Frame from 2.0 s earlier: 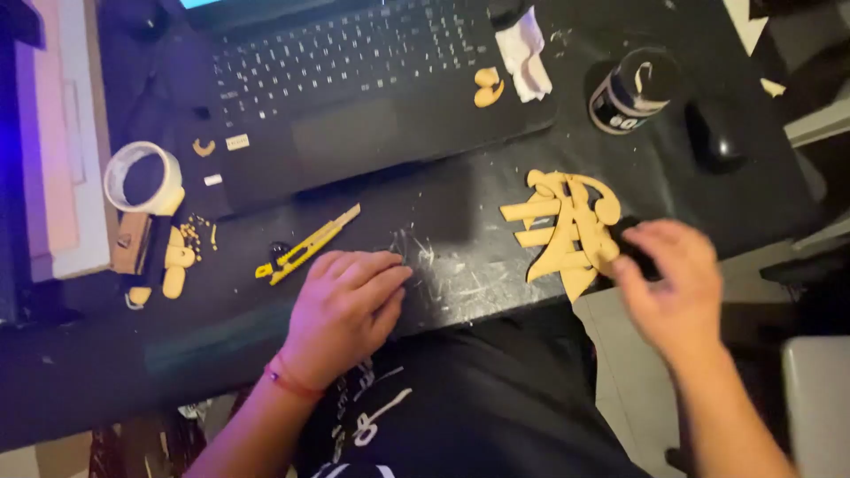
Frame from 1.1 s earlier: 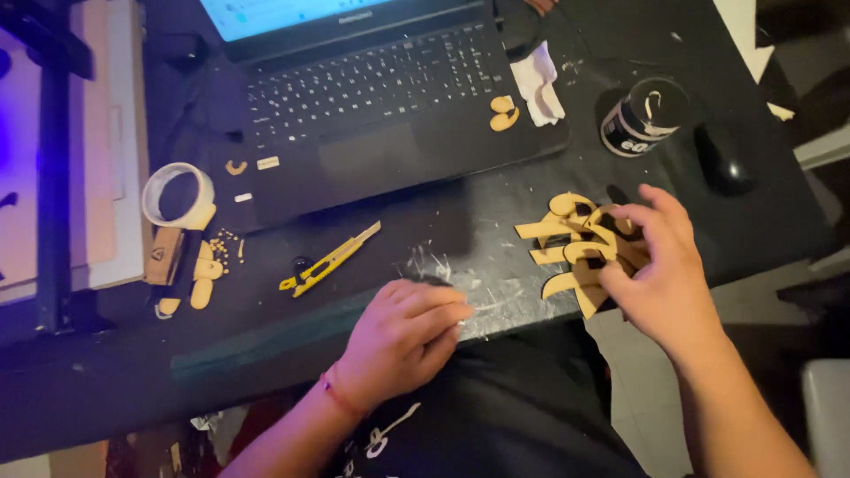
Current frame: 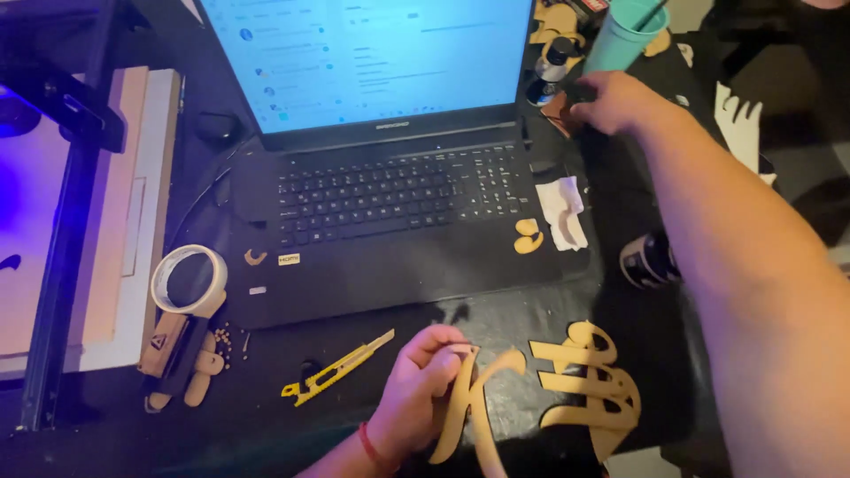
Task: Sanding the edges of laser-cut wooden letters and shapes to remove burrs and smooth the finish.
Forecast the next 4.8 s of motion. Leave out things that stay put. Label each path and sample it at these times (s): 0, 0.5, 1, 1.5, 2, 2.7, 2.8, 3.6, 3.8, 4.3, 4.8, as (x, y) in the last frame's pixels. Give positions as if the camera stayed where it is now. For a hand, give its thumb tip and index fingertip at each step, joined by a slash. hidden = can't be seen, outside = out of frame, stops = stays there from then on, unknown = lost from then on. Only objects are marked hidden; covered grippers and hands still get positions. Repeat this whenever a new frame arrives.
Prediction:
wooden script letter K: (471, 398) (472, 406) (468, 387) (473, 437) (479, 473) outside outside outside outside outside outside
folded brown sandpaper: (562, 113) (585, 115) (627, 326) (520, 430) (501, 467) hidden hidden outside outside outside outside
left hand: (459, 362)/(464, 351) (469, 377)/(471, 354) (464, 361)/(451, 339) (466, 411)/(457, 382) (470, 458)/(454, 424) outside/(439, 464) outside/(433, 453) outside outside outside outside
right hand: (575, 111)/(580, 77) (601, 110)/(607, 106) (648, 334)/(656, 302) (530, 444)/(526, 404) outside/(496, 446) outside outside outside outside outside outside

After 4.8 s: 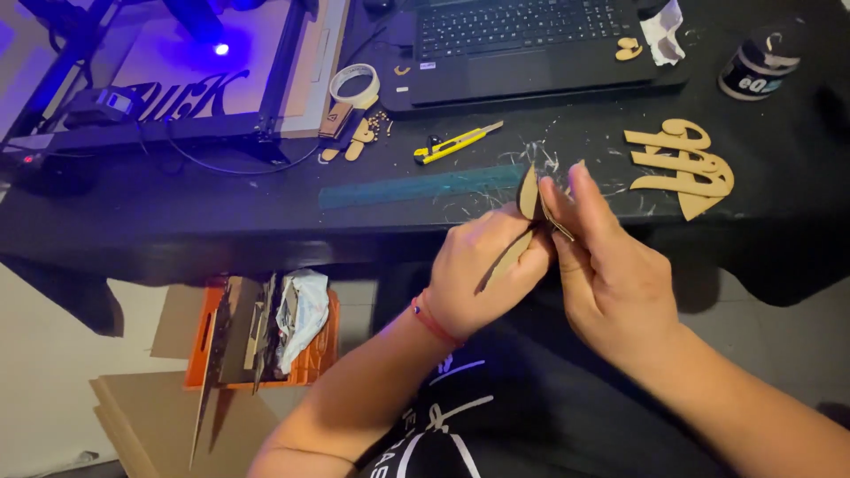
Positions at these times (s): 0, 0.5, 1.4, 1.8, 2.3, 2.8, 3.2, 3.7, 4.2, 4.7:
wooden script letter K: (529, 223) (523, 224) (541, 240) (550, 257) (535, 242) (534, 262) (558, 277) (548, 263) (535, 260) (503, 222)
folded brown sandpaper: (555, 219) (577, 186) (632, 196) (609, 238) (584, 278) (609, 293) (595, 314) (633, 306) (627, 313) (641, 255)
left hand: (533, 235)/(530, 240) (528, 235)/(528, 241) (547, 246)/(549, 242) (546, 251)/(559, 264) (525, 268)/(512, 223) (544, 275)/(553, 270) (567, 296)/(545, 290) (552, 274)/(529, 267) (538, 273)/(512, 270) (500, 234)/(473, 232)
right hand: (561, 236)/(579, 177) (575, 233)/(571, 191) (635, 209)/(630, 196) (641, 255)/(612, 237) (600, 266)/(591, 249) (623, 303)/(589, 280) (625, 328)/(587, 307) (658, 322)/(620, 291) (671, 318)/(621, 288) (686, 260)/(661, 228)

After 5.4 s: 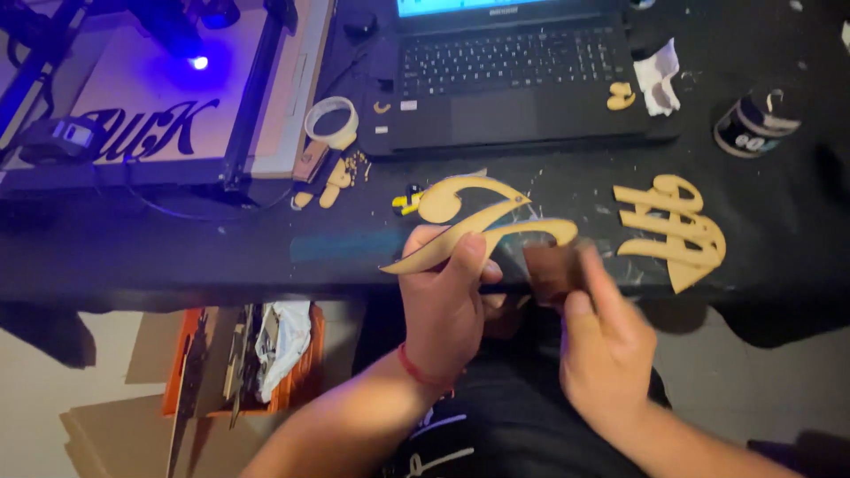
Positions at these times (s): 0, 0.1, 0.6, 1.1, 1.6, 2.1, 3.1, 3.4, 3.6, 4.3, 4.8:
wooden script letter K: (478, 223) (481, 206) (510, 200) (504, 199) (526, 215) (515, 206) (496, 188) (520, 226) (515, 229) (510, 221) (536, 255)
folded brown sandpaper: (554, 271) (548, 280) (585, 209) (608, 191) (577, 234) (599, 266) (600, 210) (555, 192) (544, 198) (594, 198) (576, 224)
left hand: (474, 233)/(463, 238) (476, 215)/(465, 226) (511, 213)/(482, 220) (516, 211)/(492, 207) (534, 223)/(526, 218) (521, 217)/(496, 214) (493, 188)/(497, 207) (527, 232)/(510, 256) (519, 233)/(503, 257) (504, 222)/(502, 239) (513, 230)/(545, 268)
right hand: (580, 298)/(590, 254) (575, 300)/(575, 262) (595, 219)/(587, 187) (619, 195)/(598, 186) (607, 246)/(579, 229) (630, 260)/(607, 251) (624, 223)/(622, 187) (570, 209)/(553, 179) (565, 209)/(538, 186) (615, 184)/(597, 164) (566, 235)/(561, 228)

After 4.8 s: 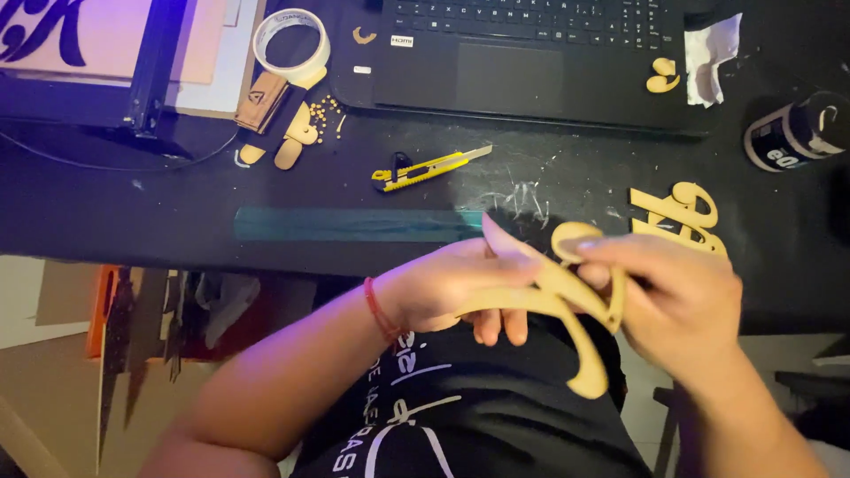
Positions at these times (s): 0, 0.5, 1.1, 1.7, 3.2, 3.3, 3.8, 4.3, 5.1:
wooden script letter K: (551, 288) (554, 219) (534, 177) (547, 203) (524, 171) (528, 173) (527, 229) (513, 247) (506, 233)
folded brown sandpaper: (604, 258) (576, 277) (579, 253) (563, 239) (626, 246) (611, 224) (609, 267) (562, 269) (579, 237)
left hand: (535, 265)/(557, 302) (520, 311)/(533, 229) (522, 224)/(522, 212) (526, 227)/(536, 204) (506, 215)/(524, 202) (511, 216)/(525, 201) (522, 258)/(507, 206) (538, 291)/(538, 254) (532, 250)/(529, 244)
right hand: (589, 269)/(583, 257) (561, 225)/(552, 234) (583, 236)/(591, 222) (562, 232)/(561, 204) (623, 235)/(610, 222) (633, 233)/(615, 220) (590, 251)/(579, 240) (568, 264)/(579, 238) (598, 260)/(582, 228)

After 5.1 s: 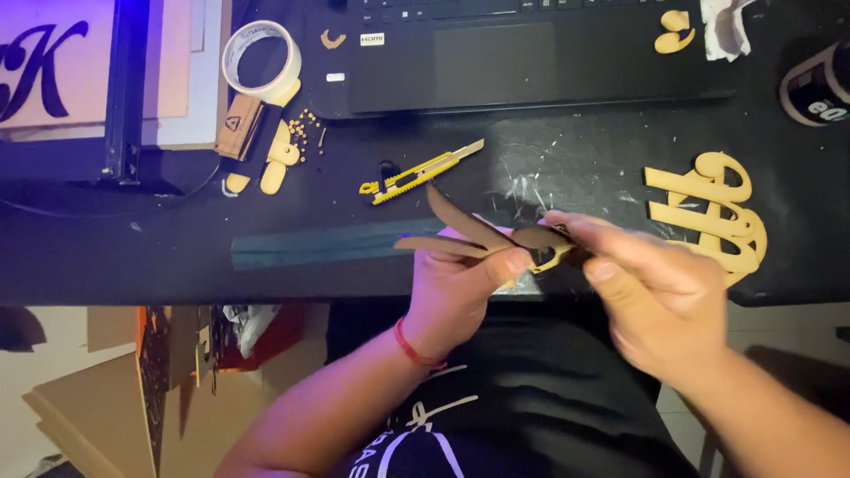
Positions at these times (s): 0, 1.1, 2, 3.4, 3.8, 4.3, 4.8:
wooden script letter K: (494, 242) (462, 183) (541, 241) (525, 241) (523, 231) (538, 243) (540, 244)
folded brown sandpaper: (571, 243) (570, 255) (597, 239) (579, 270) (580, 254) (577, 274) (573, 283)
left hand: (523, 258)/(520, 251) (489, 188)/(494, 193) (542, 267)/(532, 242) (527, 254)/(520, 256) (524, 246)/(528, 241) (544, 261)/(537, 263) (542, 261)/(540, 263)
right hand: (593, 268)/(574, 232) (600, 271)/(600, 230) (615, 213)/(593, 218) (592, 300)/(575, 248) (587, 262)/(584, 252) (583, 273)/(584, 266) (581, 271)/(566, 273)

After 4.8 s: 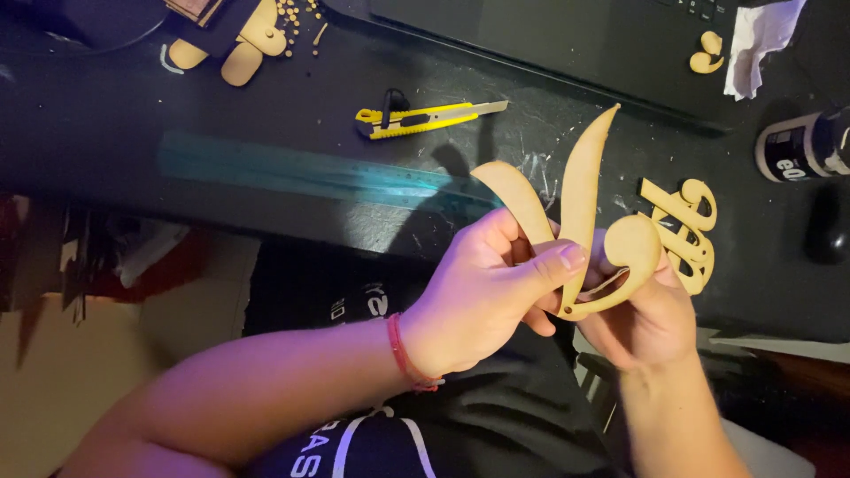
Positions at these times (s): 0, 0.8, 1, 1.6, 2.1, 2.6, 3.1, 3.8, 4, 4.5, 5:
wooden script letter K: (571, 232) (570, 233) (565, 232) (571, 239) (570, 239) (574, 244) (569, 230) (570, 234) (579, 249) (580, 251) (585, 257)
folded brown sandpaper: (604, 281) (601, 283) (595, 281) (592, 280) (596, 287) (595, 296) (595, 282) (576, 281) (571, 294) (571, 289) (677, 205)
left hand: (575, 252)/(561, 253) (577, 257)/(558, 256) (571, 254)/(556, 254) (574, 260)/(557, 262) (576, 259)/(556, 263) (580, 264)/(555, 276) (574, 252)/(554, 267) (559, 246)/(559, 269) (561, 255)/(541, 296) (559, 251)/(587, 296) (555, 254)/(528, 319)
right hand: (619, 271)/(597, 269) (606, 272)/(590, 282) (602, 269)/(599, 274) (603, 275)/(590, 266) (613, 284)/(589, 255) (626, 294)/(620, 275) (651, 251)/(648, 238) (591, 278)/(601, 268) (578, 272)/(596, 265) (582, 279)/(597, 269) (715, 173)/(726, 182)

